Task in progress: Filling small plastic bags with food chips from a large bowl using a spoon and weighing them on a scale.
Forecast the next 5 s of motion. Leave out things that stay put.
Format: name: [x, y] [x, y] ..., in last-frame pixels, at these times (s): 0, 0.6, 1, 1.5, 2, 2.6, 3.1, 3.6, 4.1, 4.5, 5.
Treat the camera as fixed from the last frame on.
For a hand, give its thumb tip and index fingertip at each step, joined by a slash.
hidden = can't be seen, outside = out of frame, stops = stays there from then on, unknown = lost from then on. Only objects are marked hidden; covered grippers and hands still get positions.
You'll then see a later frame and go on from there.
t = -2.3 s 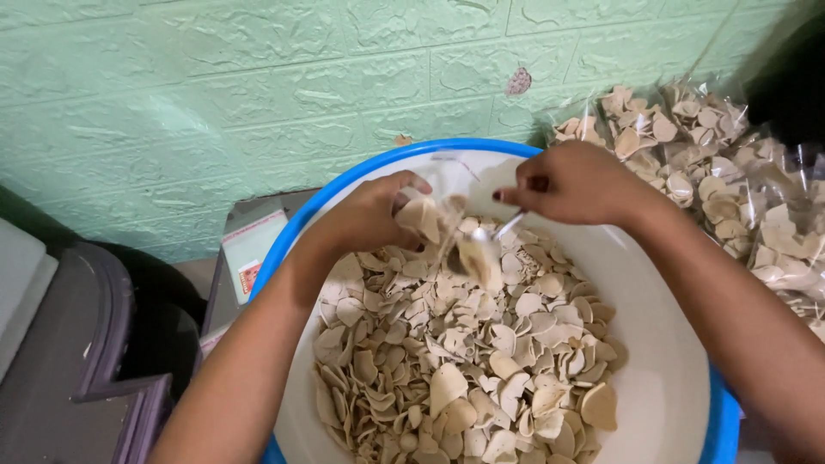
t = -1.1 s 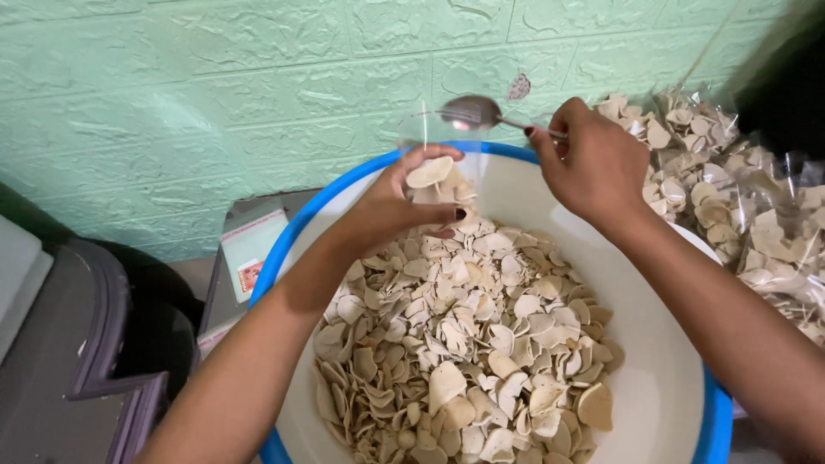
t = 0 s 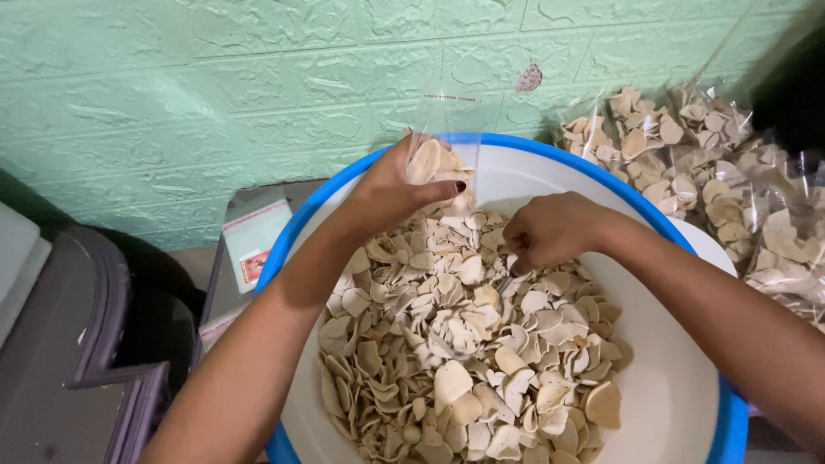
metal spoon: [508, 273] [503, 285] [511, 219] [502, 166] [500, 112] [508, 81] [518, 75] [494, 107] [502, 100] [488, 123] [477, 134]
small clear plastic bag of chips: [441, 161] [444, 175] [433, 192] [445, 198] [440, 173] [424, 146] [436, 160] [437, 164] [444, 167] [443, 174] [458, 184]
left hand: [461, 198]/[450, 159] [460, 217]/[449, 170] [442, 231]/[437, 182] [457, 245]/[450, 194] [461, 217]/[443, 174] [440, 158]/[424, 126] [457, 184]/[438, 153] [458, 188]/[434, 143] [470, 201]/[453, 159] [470, 214]/[456, 158] [484, 222]/[472, 174]
right hand: [514, 271]/[532, 261] [501, 265]/[534, 262] [521, 187]/[549, 199] [527, 153]/[549, 153] [542, 115]/[559, 114] [559, 96]/[582, 101] [567, 96]/[588, 101] [538, 122]/[554, 127] [523, 139]/[542, 130] [493, 174]/[520, 136] [478, 175]/[485, 165]

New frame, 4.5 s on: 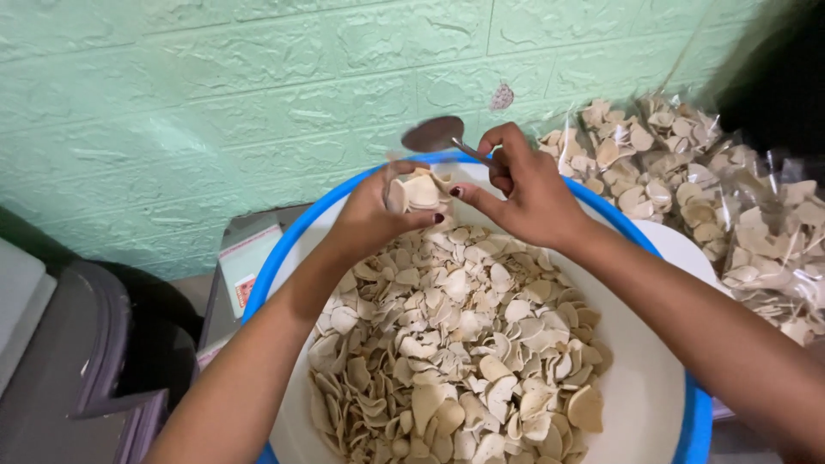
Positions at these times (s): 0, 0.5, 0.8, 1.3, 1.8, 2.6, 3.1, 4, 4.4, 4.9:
metal spoon: [455, 142] [445, 152] [519, 78] [756, 84] [656, 182] [709, 160] [731, 160] [779, 114] [469, 78] [442, 140]
small clear plastic bag of chips: [418, 191] [429, 200] [486, 157] [683, 179] [658, 265] [661, 266] [661, 266] [687, 181] [446, 174] [410, 177]
left hand: [448, 227]/[432, 176] [459, 234]/[447, 190] [418, 219]/[413, 155] [378, 215]/[361, 170] [374, 228]/[355, 168] [376, 230]/[355, 167] [378, 229]/[356, 166] [407, 205]/[382, 144] [468, 211]/[456, 157] [442, 217]/[430, 180]
right hand: [464, 188]/[485, 152] [449, 190]/[455, 181] [506, 118]/[510, 121] [729, 142]/[715, 153] [665, 226]/[666, 239] [723, 191]/[729, 214] [741, 192]/[750, 217] [758, 163]/[760, 165] [467, 139]/[474, 141] [484, 143]/[487, 149]

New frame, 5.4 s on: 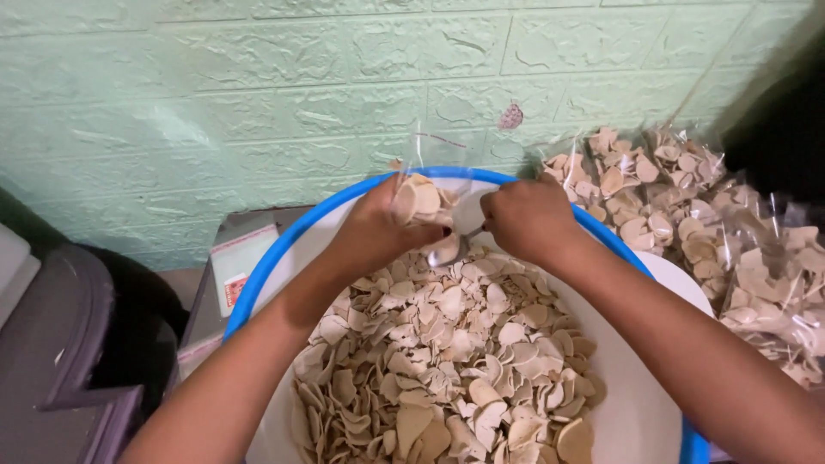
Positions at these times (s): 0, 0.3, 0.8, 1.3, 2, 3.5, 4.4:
metal spoon: [464, 240] [498, 226] [488, 261] [475, 249] [481, 232] [470, 132] [474, 180]
small clear plastic bag of chips: [425, 197] [414, 193] [425, 196] [428, 199] [406, 199] [426, 208] [424, 209]
left hand: [450, 235]/[436, 195] [450, 226]/[426, 192] [449, 231]/[422, 199] [451, 229]/[428, 192] [426, 229]/[406, 191] [447, 246]/[425, 212] [443, 235]/[422, 205]
right hand: [487, 221]/[495, 223] [523, 205]/[529, 213] [511, 242]/[515, 240] [486, 240]/[493, 242] [494, 202]/[517, 213] [509, 142]/[529, 149] [506, 181]/[533, 179]

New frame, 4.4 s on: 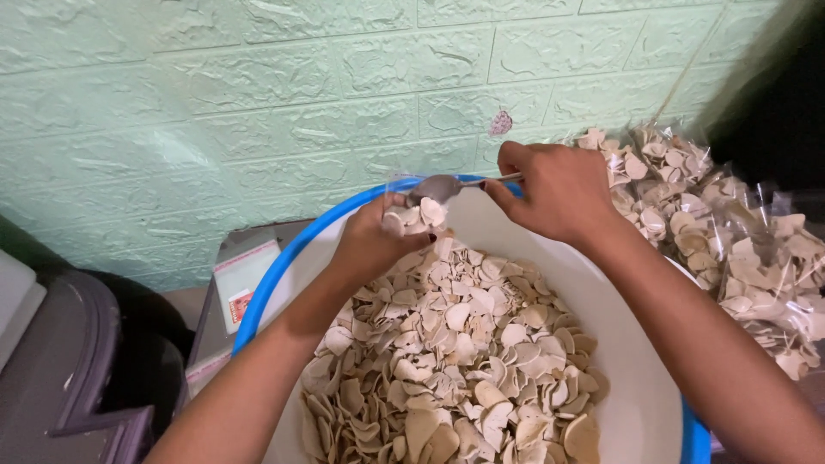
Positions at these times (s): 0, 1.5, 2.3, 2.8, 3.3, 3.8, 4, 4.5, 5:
metal spoon: [462, 184] [439, 164] outside [743, 169] [662, 225] [708, 204] [710, 217] [686, 227] [707, 195]
small clear plastic bag of chips: [415, 215] [419, 213] [694, 139] [658, 282] [653, 293] [655, 290] [655, 290] [654, 289] [659, 262]
left hand: [434, 239]/[413, 211] [452, 242]/[425, 194] [406, 225]/[393, 183] [367, 256]/[355, 194] [371, 255]/[358, 195] [375, 258]/[363, 194] [375, 257]/[364, 194] stops
right hand: [492, 184]/[518, 180] [444, 208]/[444, 195] [763, 106]/[782, 125] [695, 258]/[678, 258] [663, 255]/[665, 269] [702, 249]/[701, 267] [701, 252]/[701, 273] [676, 252]/[679, 267] [695, 248]/[683, 256]

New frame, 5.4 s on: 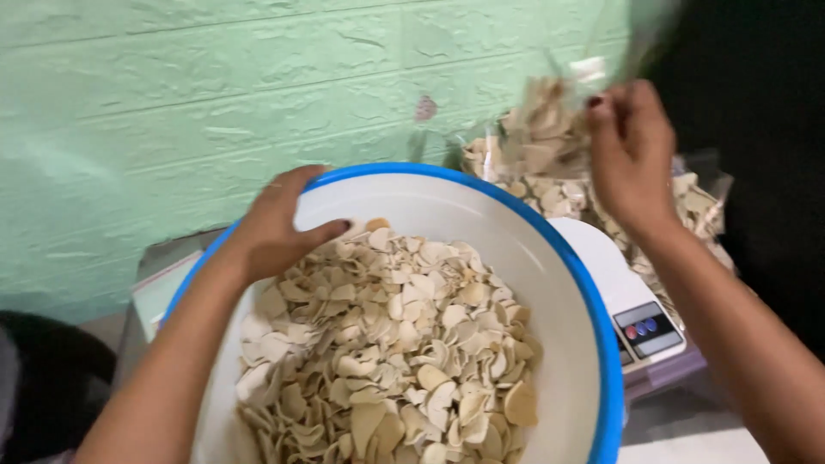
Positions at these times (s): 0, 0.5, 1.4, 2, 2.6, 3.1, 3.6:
metal spoon: [638, 54] [347, 90] [414, 208] [396, 234] [394, 247] [389, 245] [382, 240]
small clear plastic bag of chips: [549, 126] [335, 178] [317, 182] stops
left hand: [349, 228]/[325, 169] [360, 211]/[331, 159] [344, 217]/[317, 178] [342, 219]/[320, 187] [349, 218]/[322, 185] [351, 224]/[325, 186] [348, 216]/[324, 185]
right hand: [609, 104]/[605, 110] [364, 135]/[366, 147] [431, 186]/[430, 191] [420, 226]/[420, 225] [406, 243]/[404, 240] [401, 237]/[400, 237] [393, 223]/[403, 231]

